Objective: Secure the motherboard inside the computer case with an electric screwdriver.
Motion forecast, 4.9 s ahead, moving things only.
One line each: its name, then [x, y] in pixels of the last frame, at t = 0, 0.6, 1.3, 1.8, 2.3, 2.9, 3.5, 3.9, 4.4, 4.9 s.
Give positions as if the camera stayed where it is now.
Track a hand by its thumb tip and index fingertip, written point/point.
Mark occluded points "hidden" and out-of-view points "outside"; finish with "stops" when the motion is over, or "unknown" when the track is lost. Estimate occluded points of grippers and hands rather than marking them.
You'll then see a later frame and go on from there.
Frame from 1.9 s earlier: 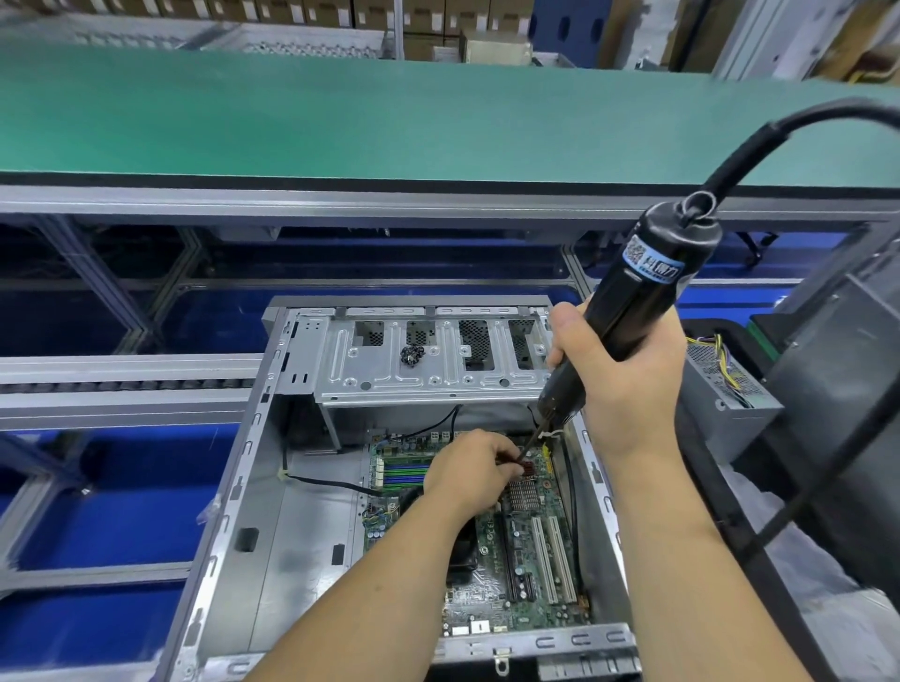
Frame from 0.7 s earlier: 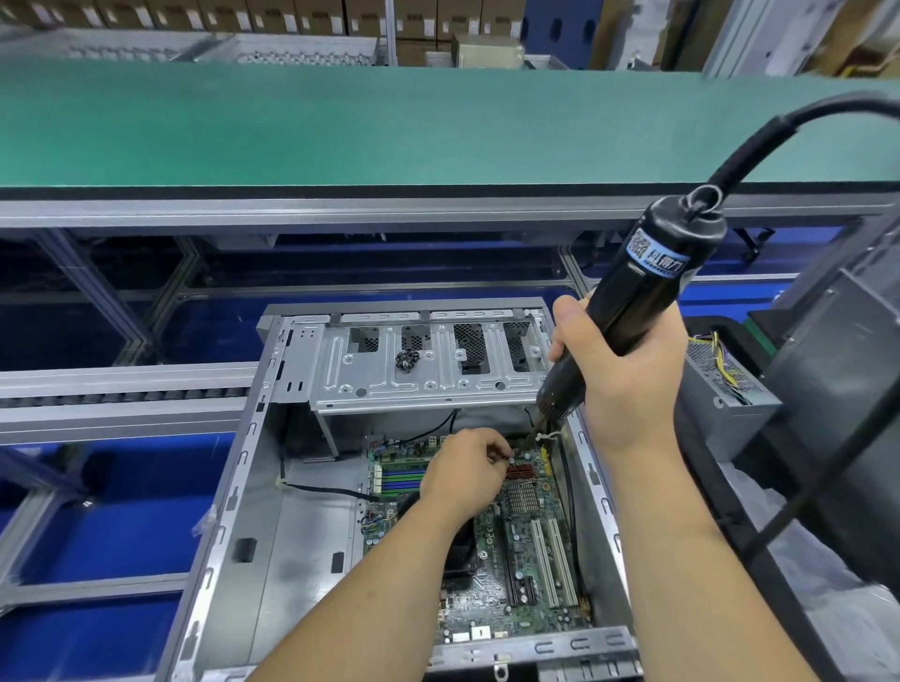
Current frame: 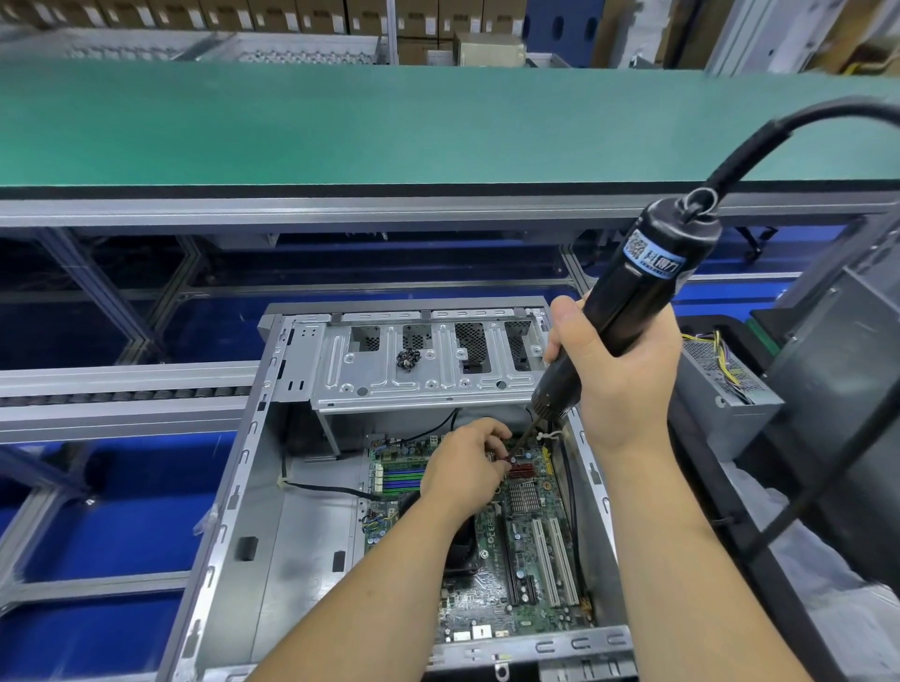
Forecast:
black electric screwdriver: [623, 309] [599, 321] [573, 334] [569, 347] [546, 363] [551, 357] [547, 358] [558, 357] [551, 358] [552, 345]
small black screw: [506, 454] [509, 466] [521, 471] hidden hidden hidden hidden hidden hidden hidden
left hand: [509, 465]/[512, 439] [509, 470]/[520, 448] [517, 484]/[524, 467] [498, 477]/[529, 458] [502, 475]/[527, 457] [507, 473]/[531, 458] [507, 471]/[532, 456] [507, 471]/[531, 456] [526, 466]/[518, 473] [403, 354]/[416, 358]
right hand: [556, 293]/[582, 306] [538, 311]/[562, 328] [510, 341]/[535, 347] [508, 354]/[541, 348] [491, 372]/[524, 365] [495, 367]/[524, 356] [494, 370]/[518, 356] [503, 365]/[525, 348] [492, 373]/[532, 371] [485, 356]/[525, 363]

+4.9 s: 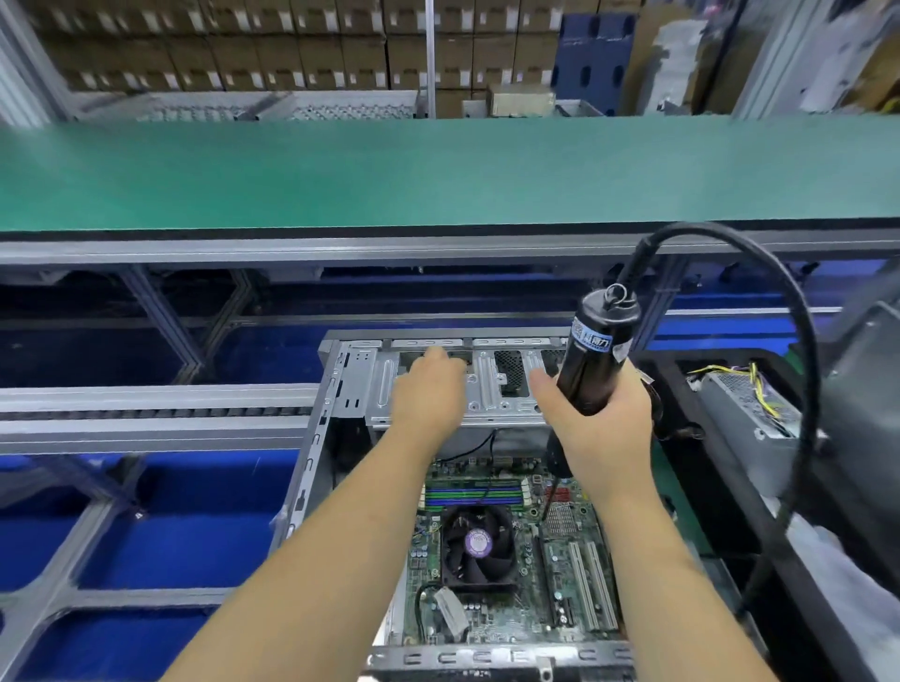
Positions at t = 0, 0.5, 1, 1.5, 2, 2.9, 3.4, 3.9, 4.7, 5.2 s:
black electric screwdriver: [592, 368] [602, 365] [602, 365] [606, 373] [612, 364] [675, 360] [664, 364] [663, 362] [613, 356] [610, 356]
small black screw: hidden hidden hidden hidden [493, 442] [482, 491] [482, 499] [481, 497] [476, 511] [472, 516]
left hand: [447, 378]/[459, 382] [440, 381]/[455, 382] [439, 364]/[445, 377] [439, 367]/[441, 379] [485, 446]/[490, 447] [478, 498]/[487, 466] [476, 502]/[489, 476] [473, 500]/[487, 473] [470, 517]/[490, 485] [459, 523]/[486, 490]
right hand: [532, 376]/[567, 384] [541, 371]/[572, 380] [542, 366]/[569, 377] [544, 375]/[573, 387] [555, 356]/[580, 371] [641, 318]/[650, 340] [625, 328]/[632, 347] [629, 329]/[630, 342] [564, 343]/[575, 359] [563, 338]/[575, 352]

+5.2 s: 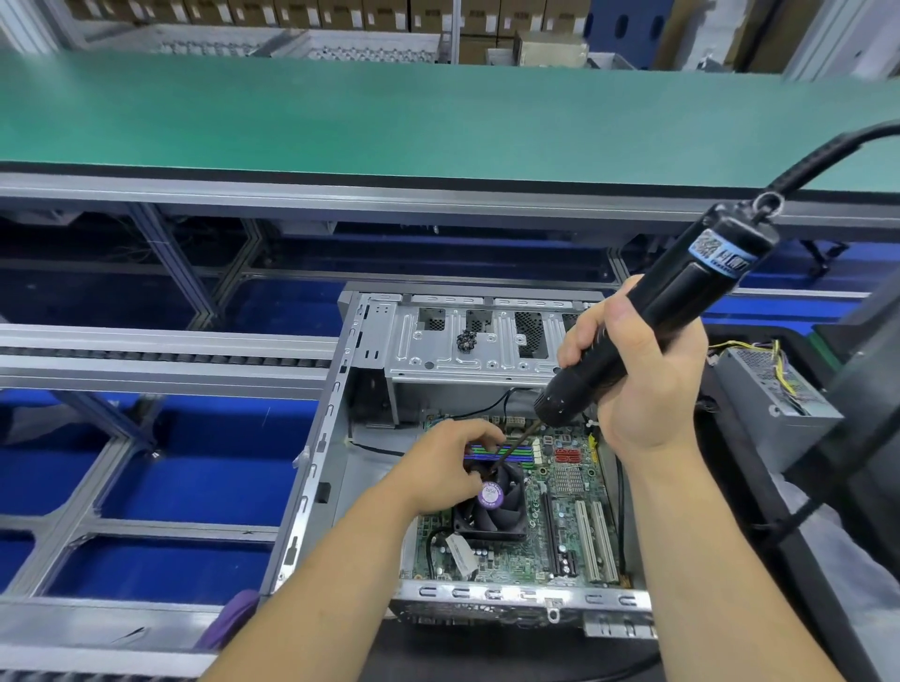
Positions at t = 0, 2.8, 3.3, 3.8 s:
black electric screwdriver: [651, 314] hidden hidden [511, 379]

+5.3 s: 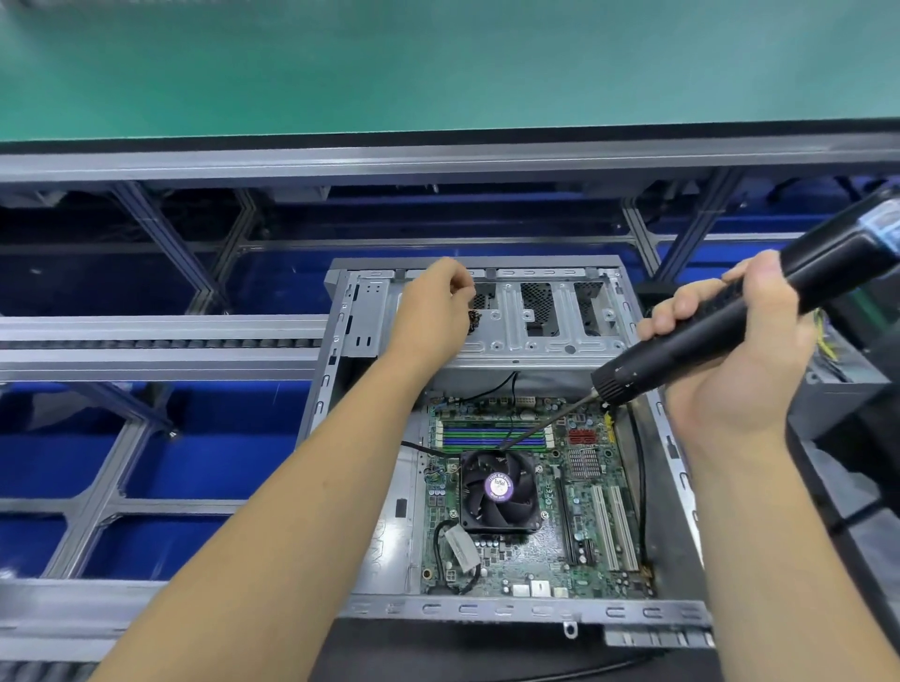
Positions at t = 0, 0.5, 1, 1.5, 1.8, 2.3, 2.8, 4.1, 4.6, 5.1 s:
black electric screwdriver: [738, 309] [798, 314] [890, 338] [894, 341] outside [844, 347] [847, 332] [785, 306] [762, 327] [722, 317]
small black screw: hidden [540, 437] [530, 431] [532, 431] [537, 442] [560, 495] [586, 524] [609, 487] [607, 502] [611, 482]
left hand: [464, 287]/[472, 291] [528, 439]/[534, 439] [520, 439]/[523, 432] [521, 445]/[527, 436] [525, 453]/[535, 444] [546, 471]/[561, 465] [532, 424]/[542, 425] [502, 322]/[501, 325] [520, 369]/[523, 394] [538, 404]/[525, 407]
right hand: [745, 261]/[725, 285] [796, 258]/[782, 278] outside/[877, 292] outside/[872, 302] [881, 298]/[846, 303] [753, 328]/[757, 336] [771, 307]/[780, 326] [713, 292]/[725, 309] [698, 308]/[707, 327] [655, 317]/[665, 325]

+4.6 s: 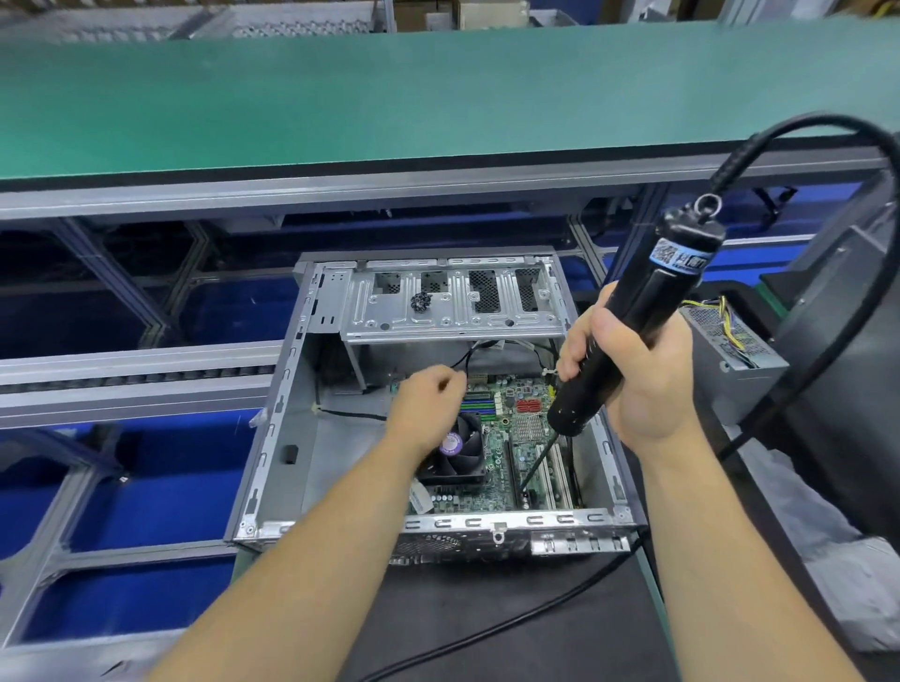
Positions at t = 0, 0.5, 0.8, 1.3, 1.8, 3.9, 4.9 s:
black electric screwdriver: [634, 321] [606, 314] [587, 318] [576, 329] [576, 330] [548, 365] [599, 310]
small black screw: [522, 487] [525, 467] [526, 457] [522, 479] [519, 480] hidden hidden
left hand: [459, 377]/[465, 400] [480, 410]/[470, 414] [488, 411]/[478, 408] [487, 413]/[478, 416] [482, 412]/[473, 415] [492, 423]/[480, 418] [434, 280]/[447, 283]
right hand: [584, 308]/[594, 323] [554, 318]/[563, 324] [535, 320]/[551, 334] [528, 329]/[544, 348] [528, 337]/[539, 360] [538, 426]/[481, 387] [557, 285]/[571, 313]

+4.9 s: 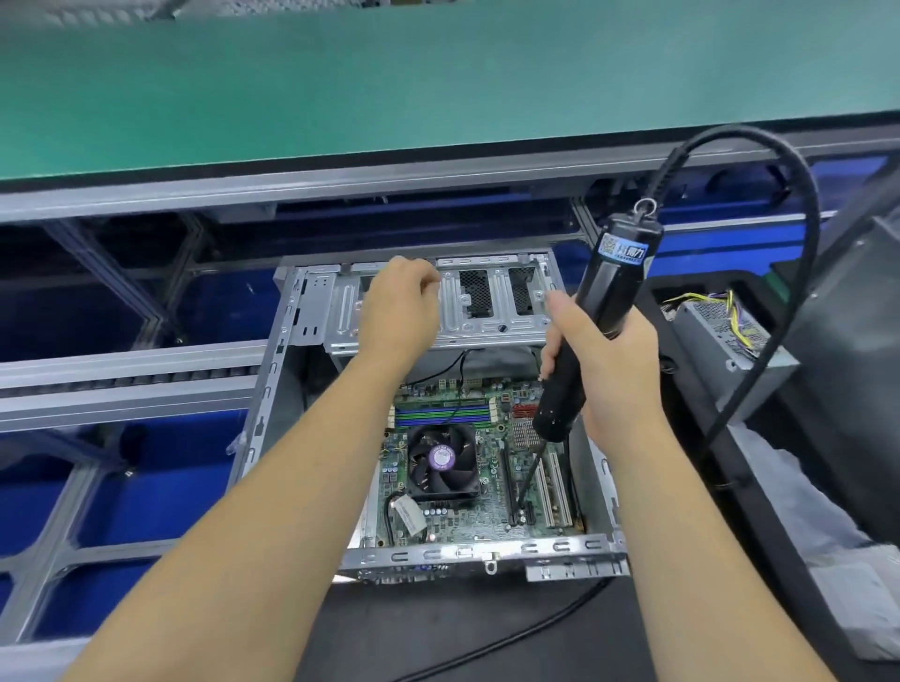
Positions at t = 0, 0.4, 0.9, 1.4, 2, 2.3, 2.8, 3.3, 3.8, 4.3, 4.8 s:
black electric screwdriver: [596, 323] [657, 307] [725, 236] [737, 238] [706, 242] [689, 249] [649, 261] [617, 309] [621, 354] [611, 369] [600, 372]
small black screw: hidden [519, 403] [474, 413] [469, 402] [463, 401] [467, 410] [473, 452] [527, 522] [563, 540] [549, 522] [548, 506]
left hand: [423, 283]/[437, 285] [517, 402]/[518, 408] [459, 420]/[460, 411] [460, 419]/[466, 408] [459, 420]/[465, 410] [462, 425]/[469, 414] [476, 440]/[484, 430] [480, 410]/[495, 412] [515, 412]/[514, 411] stops
right hand: [550, 298]/[566, 325] [601, 275]/[622, 309] [692, 170]/[691, 209] [702, 165]/[701, 211] [670, 171]/[669, 211] [641, 197]/[631, 236] [573, 226]/[583, 254] [543, 293]/[570, 308] [554, 362]/[575, 366] [545, 388]/[562, 387] [535, 394]/[554, 395]

